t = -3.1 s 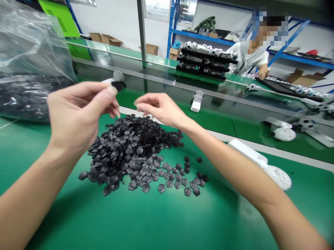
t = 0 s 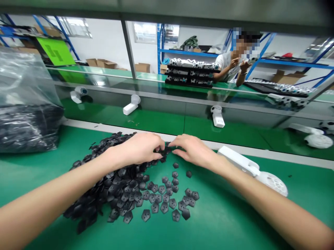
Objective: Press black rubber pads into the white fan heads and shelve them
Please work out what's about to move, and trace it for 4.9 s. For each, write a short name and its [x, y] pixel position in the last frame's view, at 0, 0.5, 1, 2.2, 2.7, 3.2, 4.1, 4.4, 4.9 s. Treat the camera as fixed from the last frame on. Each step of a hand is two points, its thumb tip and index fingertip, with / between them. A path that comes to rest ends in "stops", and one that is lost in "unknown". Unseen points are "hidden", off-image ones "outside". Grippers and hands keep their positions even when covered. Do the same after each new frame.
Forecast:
white handheld fan: [131, 105] [131, 105] [131, 105] [131, 105] [162, 104] [161, 106] [184, 111] [191, 129] [188, 134]
black pentagonal rubber pad: hidden hidden hidden hidden hidden hidden [199, 140] [229, 132] [220, 128]
left hand: [158, 154]/[162, 152] [160, 162]/[162, 161] [163, 166]/[163, 170] [156, 173]/[153, 179] [169, 111]/[162, 102] [175, 99]/[172, 93] [204, 89]/[191, 103] [209, 126]/[198, 122] [205, 125]/[193, 119]
right hand: [174, 151]/[168, 147] [170, 159]/[171, 160] [177, 157]/[174, 160] [172, 144]/[171, 142] [189, 156]/[190, 158] [192, 154]/[191, 156] [201, 142]/[199, 144] [242, 137]/[232, 143] [224, 130]/[220, 133]

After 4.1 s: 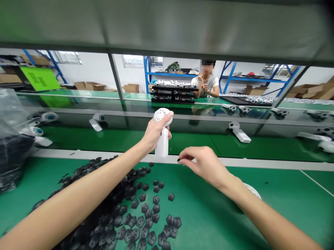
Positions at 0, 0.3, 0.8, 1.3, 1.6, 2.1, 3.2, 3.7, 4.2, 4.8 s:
white handheld fan: [163, 132] [169, 149] [168, 155] [173, 154] [175, 154] [167, 153] [156, 156] [154, 157] [176, 187] [171, 185]
black pentagonal rubber pad: [179, 160] [191, 154] [185, 150] [177, 154] [176, 154] [172, 152] hidden hidden [167, 153] [169, 158]
black pentagonal rubber pad: hidden hidden hidden hidden hidden hidden hidden [166, 177] [169, 167] [170, 172]
left hand: [175, 114]/[168, 124] [183, 146]/[175, 141] [176, 146]/[169, 140] [170, 146]/[168, 140] [172, 143]/[174, 141] [178, 156]/[170, 145] [174, 144]/[163, 139] [169, 140]/[161, 138] [177, 142]/[170, 154] [171, 140]/[171, 156]
right hand: [181, 161]/[179, 164] [201, 158]/[194, 164] [188, 151]/[184, 155] [173, 158]/[178, 154] [174, 155]/[174, 151] [179, 155]/[173, 151] [176, 195]/[178, 202] [168, 179]/[165, 181] [170, 167]/[171, 172] [159, 178]/[179, 168]

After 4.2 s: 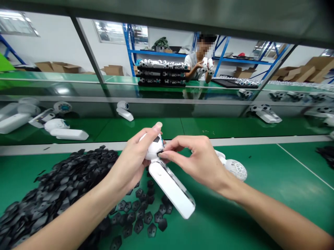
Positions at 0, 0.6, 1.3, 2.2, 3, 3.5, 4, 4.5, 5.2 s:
white handheld fan: [166, 177] [162, 177] [163, 182] [151, 139] [142, 158] [137, 169] [140, 168] [143, 140] [143, 144]
black pentagonal rubber pad: hidden hidden hidden hidden [153, 159] [152, 162] [152, 165] [144, 126] hidden
black pentagonal rubber pad: hidden hidden hidden hidden hidden hidden hidden [164, 198] [162, 168]
left hand: [166, 126]/[160, 140] [159, 123]/[161, 142] [161, 115]/[161, 137] [162, 119]/[158, 126] [133, 150]/[150, 145] [147, 162]/[160, 163] [145, 148]/[156, 158] [144, 113]/[145, 128] [151, 132]/[154, 145]
right hand: [161, 153]/[162, 158] [149, 166]/[171, 153] [153, 152]/[171, 146] [174, 203]/[180, 207] [142, 172]/[159, 164] [142, 190]/[166, 162] [138, 175]/[162, 162] [172, 195]/[176, 203] [166, 168]/[165, 173]

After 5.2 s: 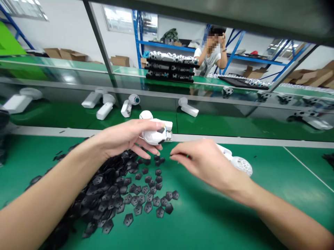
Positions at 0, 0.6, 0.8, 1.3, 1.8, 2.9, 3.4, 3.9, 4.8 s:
white handheld fan: [156, 132] [171, 105] [170, 103] [164, 98] [155, 98] [188, 112] [190, 130] [190, 133] [186, 109]
black pentagonal rubber pad: [172, 157] [178, 131] [177, 134] hidden hidden hidden hidden hidden hidden
left hand: [167, 121]/[164, 134] [182, 140]/[179, 123] [183, 137]/[177, 124] [171, 121]/[165, 121] [171, 119]/[164, 111] [181, 142]/[166, 125] [178, 145]/[171, 135] [184, 150]/[174, 136] [178, 103]/[173, 100]
right hand: [175, 157]/[174, 162] [173, 132]/[184, 135] [170, 136]/[181, 139] [180, 127]/[176, 133] [164, 162]/[163, 158] [167, 137]/[173, 140] unknown

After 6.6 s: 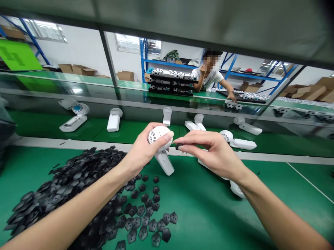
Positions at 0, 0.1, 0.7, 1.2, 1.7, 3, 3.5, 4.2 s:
white handheld fan: [162, 149] [174, 147] [181, 149] [167, 151] [151, 146] [171, 173] [170, 179] [169, 189]
black pentagonal rubber pad: [176, 145] [180, 143] [173, 145] [167, 138] [156, 137] [155, 140] [160, 147] [163, 151]
black pentagonal rubber pad: hidden hidden hidden hidden [158, 179] [165, 153] [163, 159] [164, 166]
left hand: [174, 133]/[165, 130] [176, 136]/[169, 131] [181, 149]/[169, 134] [172, 142]/[164, 134] [166, 135]/[156, 127] [162, 133]/[161, 138] [166, 139]/[163, 145] [170, 138]/[167, 148]
right hand: [178, 147]/[171, 147] [180, 143]/[175, 140] [172, 149]/[172, 148] [175, 164]/[174, 172] [159, 183]/[159, 181] [165, 155]/[164, 153] [158, 163]/[164, 165] [157, 162]/[174, 159]

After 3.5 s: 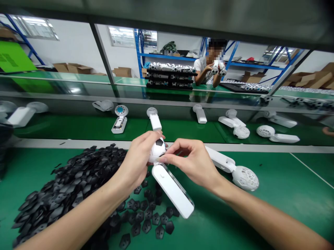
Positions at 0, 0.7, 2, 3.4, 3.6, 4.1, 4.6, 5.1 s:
white handheld fan: [168, 176] [167, 185] [147, 138] [163, 133] [162, 132] [160, 127] [151, 118] [151, 115]
black pentagonal rubber pad: [159, 142] [162, 147] [150, 134] hidden hidden hidden hidden hidden
black pentagonal rubber pad: [162, 155] [163, 162] hidden hidden hidden hidden hidden hidden
black pentagonal rubber pad: hidden hidden hidden hidden hidden hidden [162, 191] [166, 162]
left hand: [165, 134]/[162, 141] [168, 133]/[166, 143] [153, 119]/[143, 144] [184, 150]/[167, 131] [180, 146]/[164, 129] [173, 136]/[161, 126] [165, 131]/[152, 117] [154, 125]/[153, 124]
right hand: [157, 159]/[164, 160] [156, 158]/[174, 154] [165, 162]/[167, 157] [171, 149]/[168, 153] [175, 149]/[165, 149] [177, 148]/[174, 151] [163, 195]/[160, 189] [166, 166]/[163, 164]

